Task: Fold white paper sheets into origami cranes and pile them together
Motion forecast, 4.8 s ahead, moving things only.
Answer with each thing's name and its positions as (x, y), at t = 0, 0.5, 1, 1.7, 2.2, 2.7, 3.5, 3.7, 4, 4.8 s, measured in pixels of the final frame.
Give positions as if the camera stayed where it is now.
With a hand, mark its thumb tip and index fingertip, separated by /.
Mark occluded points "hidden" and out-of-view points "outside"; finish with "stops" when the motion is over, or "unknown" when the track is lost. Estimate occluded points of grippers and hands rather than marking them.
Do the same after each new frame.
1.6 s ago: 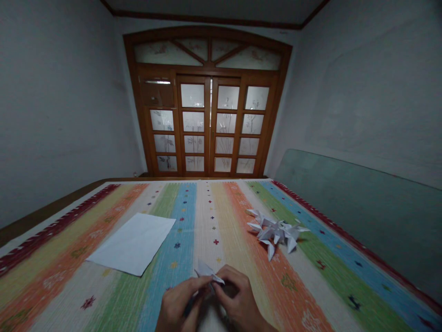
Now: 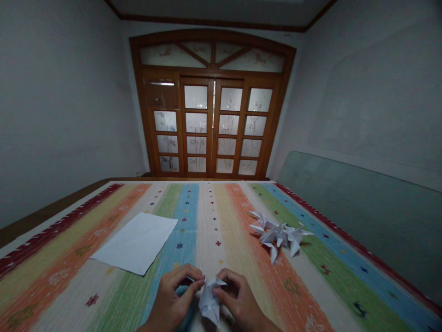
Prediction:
white origami crane: (209, 297) (209, 300) (213, 300) (203, 294) (209, 284) (209, 289) (213, 285) (213, 284) (214, 283) (213, 288)
left hand: (203, 279)/(204, 289) (198, 283)/(203, 291) (200, 288)/(212, 292) (199, 275)/(207, 275) (203, 278)/(207, 279) (202, 280)/(207, 280) (211, 295)/(217, 302) (212, 297)/(218, 301) (210, 300)/(216, 294) (209, 301)/(216, 307)
right hand: (213, 292)/(217, 294) (212, 293)/(212, 294) (213, 290)/(210, 290) (218, 319)/(204, 280) (206, 305)/(205, 282) (208, 304)/(209, 284) (207, 297)/(210, 276) (207, 297)/(212, 276) (209, 299)/(214, 276) (205, 304)/(210, 283)

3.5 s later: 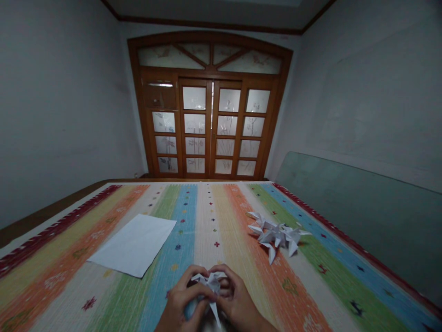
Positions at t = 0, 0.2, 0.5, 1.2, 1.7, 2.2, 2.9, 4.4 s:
white origami crane: (211, 286) (212, 285) (212, 284) (212, 289) (220, 265) (250, 238) (253, 235) (254, 235)
left hand: (209, 296)/(216, 303) (210, 298)/(217, 302) (208, 302)/(214, 295) (207, 302)/(214, 308) (204, 294)/(211, 278) (209, 295)/(214, 305) (209, 294)/(212, 304) (160, 247)/(163, 242)
right hand: (205, 298)/(209, 277) (205, 298)/(211, 277) (207, 301)/(212, 277) (203, 305)/(209, 284) (221, 274)/(222, 256) (249, 243)/(246, 232) (257, 241)/(251, 231) (265, 242)/(258, 226)

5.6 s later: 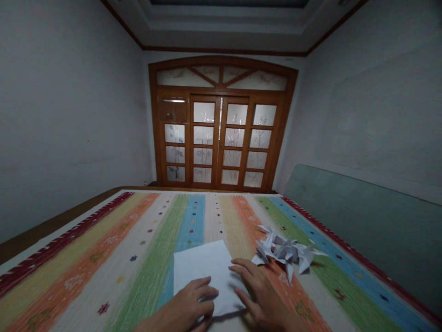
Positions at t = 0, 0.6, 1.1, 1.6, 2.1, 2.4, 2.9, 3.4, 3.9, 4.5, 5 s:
white paper sheet: (205, 275) (214, 288) (214, 292) (214, 291) (215, 289) (215, 286) (216, 286) (217, 268) (217, 269) (216, 273) (215, 272)
left hand: (206, 322)/(214, 324) (213, 322)/(220, 282) (202, 297)/(212, 269) (194, 285)/(200, 258) (193, 302)/(199, 263) (173, 308)/(201, 280) (184, 300)/(198, 285) unknown
right hand: (238, 291)/(229, 272) (225, 317)/(217, 279) (224, 314)/(217, 277) (232, 295)/(226, 266) (237, 290)/(231, 266) (248, 289)/(231, 273) (257, 299)/(233, 280) (247, 298)/(232, 275) (242, 279)/(237, 261) (239, 290)/(234, 281) (233, 301)/(229, 271)

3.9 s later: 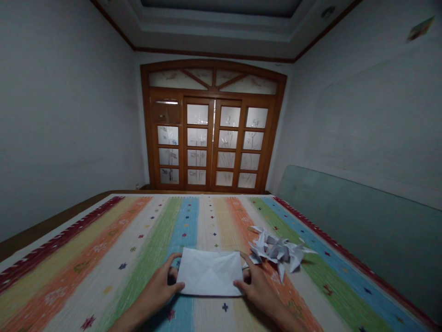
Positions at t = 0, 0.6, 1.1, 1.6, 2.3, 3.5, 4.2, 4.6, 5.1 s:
white paper sheet: (211, 273) (209, 277) (208, 276) (208, 277) (209, 277) (208, 289) (213, 296) (217, 296) (220, 290)
left hand: (181, 284)/(185, 259) (182, 288)/(189, 279) (190, 303)/(198, 273) (188, 298)/(196, 268) (187, 298)/(194, 266) (187, 271)/(187, 253) (185, 296)/(199, 267) (185, 316)/(209, 294) (196, 314)/(211, 293)
right hand: (236, 281)/(231, 263) (233, 292)/(228, 284) (227, 304)/(223, 274) (229, 298)/(223, 274) (229, 300)/(223, 271) (231, 277)/(227, 268) (235, 288)/(229, 282) (235, 287)/(229, 281) (234, 274)/(230, 274)

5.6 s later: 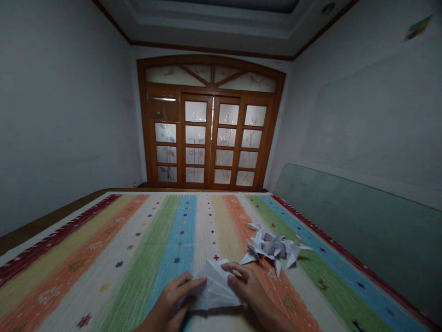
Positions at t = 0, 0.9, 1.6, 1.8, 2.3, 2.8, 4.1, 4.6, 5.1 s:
white paper sheet: (213, 286) (209, 287) (210, 293) (209, 294) (208, 293) (207, 293) (207, 288) (210, 288) (207, 296)
left hand: (191, 299)/(207, 283) (193, 295)/(207, 288) (200, 324)/(213, 284) (197, 316)/(214, 285) (198, 314)/(211, 297) (192, 314)/(200, 304) (197, 296)/(208, 289) (195, 285)/(205, 272) (195, 280)/(202, 273)
right hand: (228, 276)/(220, 271) (223, 294)/(217, 276) (212, 324)/(207, 280) (214, 321)/(207, 280) (214, 325)/(207, 280) (216, 318)/(208, 280) (216, 299)/(207, 289) (222, 289)/(226, 259) (226, 303)/(209, 282)

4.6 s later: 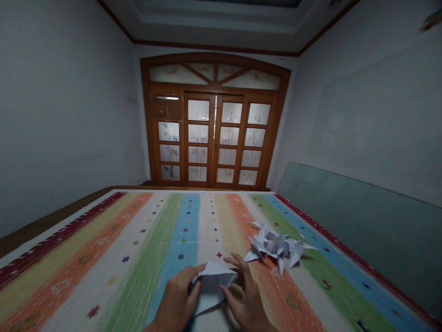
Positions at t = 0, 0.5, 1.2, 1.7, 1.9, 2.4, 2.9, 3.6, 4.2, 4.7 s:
white paper sheet: (213, 284) (210, 292) (210, 294) (211, 295) (211, 294) (210, 294) (210, 294) (210, 296) stops
left hand: (198, 281)/(208, 268) (199, 276)/(205, 270) (202, 317)/(213, 276) (201, 322)/(215, 283) (196, 318)/(211, 286) (199, 307)/(208, 292) (195, 288)/(203, 291) (193, 284)/(197, 287) (197, 283)/(201, 284) (199, 282)/(200, 289)
right hand: (225, 286)/(229, 257) (229, 299)/(212, 278) (221, 321)/(211, 294) unknown

